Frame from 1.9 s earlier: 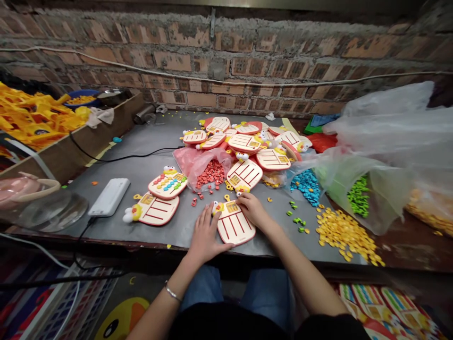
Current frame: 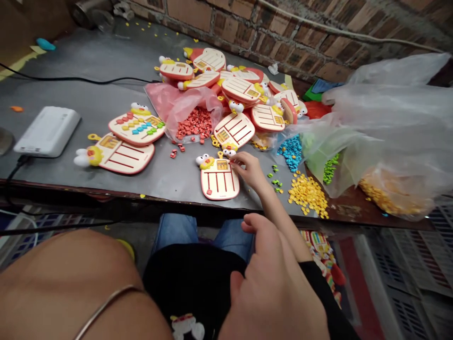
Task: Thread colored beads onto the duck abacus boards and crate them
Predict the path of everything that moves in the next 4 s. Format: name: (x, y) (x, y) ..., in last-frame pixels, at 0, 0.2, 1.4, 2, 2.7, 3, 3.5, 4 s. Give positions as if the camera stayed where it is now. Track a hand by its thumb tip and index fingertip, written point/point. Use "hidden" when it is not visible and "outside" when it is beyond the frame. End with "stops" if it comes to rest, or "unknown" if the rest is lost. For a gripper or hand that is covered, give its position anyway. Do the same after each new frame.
small red bead: (231, 161) (230, 163) (207, 185) stops
small red bead: hidden hidden hidden (228, 160) hidden hidden (230, 173) (223, 167)
right hand: (233, 162)/(229, 162) (230, 164)/(228, 166) (180, 146)/(177, 148) (230, 162)/(226, 162) (230, 165)/(227, 166) (231, 166)/(228, 164) (232, 174)/(227, 174) (223, 169)/(218, 166)

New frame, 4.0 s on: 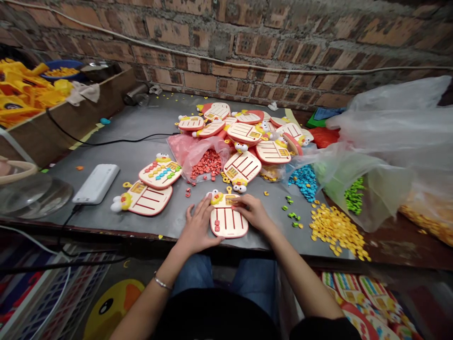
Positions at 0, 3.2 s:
small red bead: (233, 204) (216, 218)

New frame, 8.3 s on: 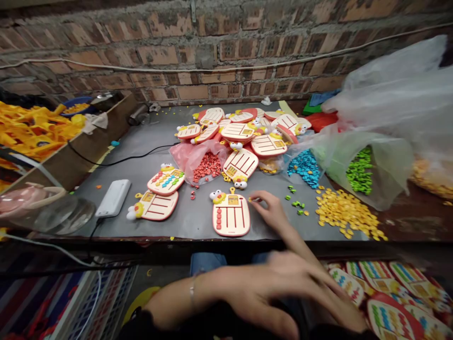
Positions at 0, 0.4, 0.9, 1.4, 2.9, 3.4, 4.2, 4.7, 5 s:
cream and red duck abacus board: (241, 165) (241, 165) (241, 165) (241, 165) (241, 165) (241, 165) (241, 165) (241, 169) (281, 138)
small yellow bead: (250, 199) (239, 196) (236, 195) hidden (223, 220) stops
right hand: (253, 201)/(250, 201) (243, 199)/(240, 201) (244, 201)/(238, 201) (245, 199)/(241, 199) (236, 181)/(233, 184) (242, 201)/(236, 201) (229, 219)/(227, 211) (248, 179)/(248, 166) (282, 150)/(288, 141)

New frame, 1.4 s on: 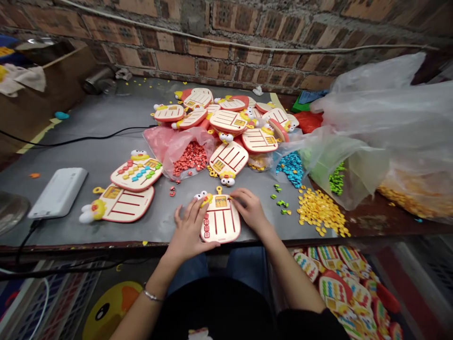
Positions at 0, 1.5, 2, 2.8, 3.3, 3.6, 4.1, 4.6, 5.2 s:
cream and red duck abacus board: (229, 159) (229, 159) (229, 159) (229, 159) (229, 165) (277, 135) (274, 127) stops
small yellow bead: hidden hidden hidden hidden hidden hidden hidden (233, 184) (227, 205)
left hand: (218, 242)/(209, 203) (218, 240)/(210, 204) (216, 239)/(212, 208) (217, 239)/(213, 208) (214, 239)/(216, 223) (214, 238)/(217, 222) (215, 240)/(216, 222) (215, 240)/(215, 223) (217, 241)/(213, 216)
right hand: (233, 199)/(228, 198) (224, 178)/(219, 180) (229, 201)/(222, 200) (214, 221)/(212, 212) (236, 176)/(237, 162) (277, 148)/(282, 138) (235, 171)/(231, 167) (233, 182)/(229, 180) (228, 207)/(224, 207)

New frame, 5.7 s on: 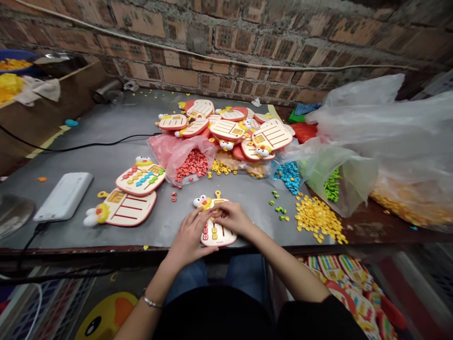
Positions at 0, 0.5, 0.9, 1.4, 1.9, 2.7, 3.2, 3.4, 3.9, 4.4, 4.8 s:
cream and red duck abacus board: (219, 224) (220, 223) (220, 223) (220, 223) (220, 224) (219, 223) (223, 223) (228, 221) (232, 222) stops
small yellow bead: (214, 219) (223, 223) stops
left hand: (215, 246)/(213, 213) (216, 246)/(215, 222) (216, 246)/(215, 222) (217, 248)/(213, 222) (216, 248)/(214, 214) (215, 246)/(215, 217) (217, 242)/(217, 217) (224, 241)/(223, 215) (229, 241)/(227, 216) stops
right hand: (214, 220)/(211, 212) (235, 176)/(231, 176) (229, 203)/(227, 207) (229, 213)/(227, 217) (218, 202)/(213, 196) (231, 202)/(228, 203) (274, 198)/(271, 194) (288, 192)/(284, 188) (284, 185)/(279, 182) (240, 202)/(236, 204) (239, 205)/(235, 207)

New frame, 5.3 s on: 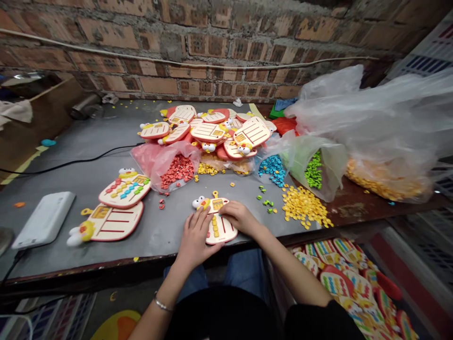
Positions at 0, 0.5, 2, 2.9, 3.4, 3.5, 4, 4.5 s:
small blue bead: (221, 212) (222, 227) stops
left hand: (220, 240)/(215, 215) (220, 240)/(215, 215) (218, 236)/(213, 210) (218, 236)/(212, 210) (217, 236)/(213, 210) (217, 236)/(213, 210) (217, 236)/(214, 210) (219, 236)/(215, 205)
right hand: (223, 216)/(219, 218) (226, 202)/(222, 204) (262, 175)/(258, 172) (224, 196)/(224, 201) (227, 204)/(224, 205) (227, 205)/(224, 206) (233, 211)/(229, 202) (252, 192)/(249, 191)

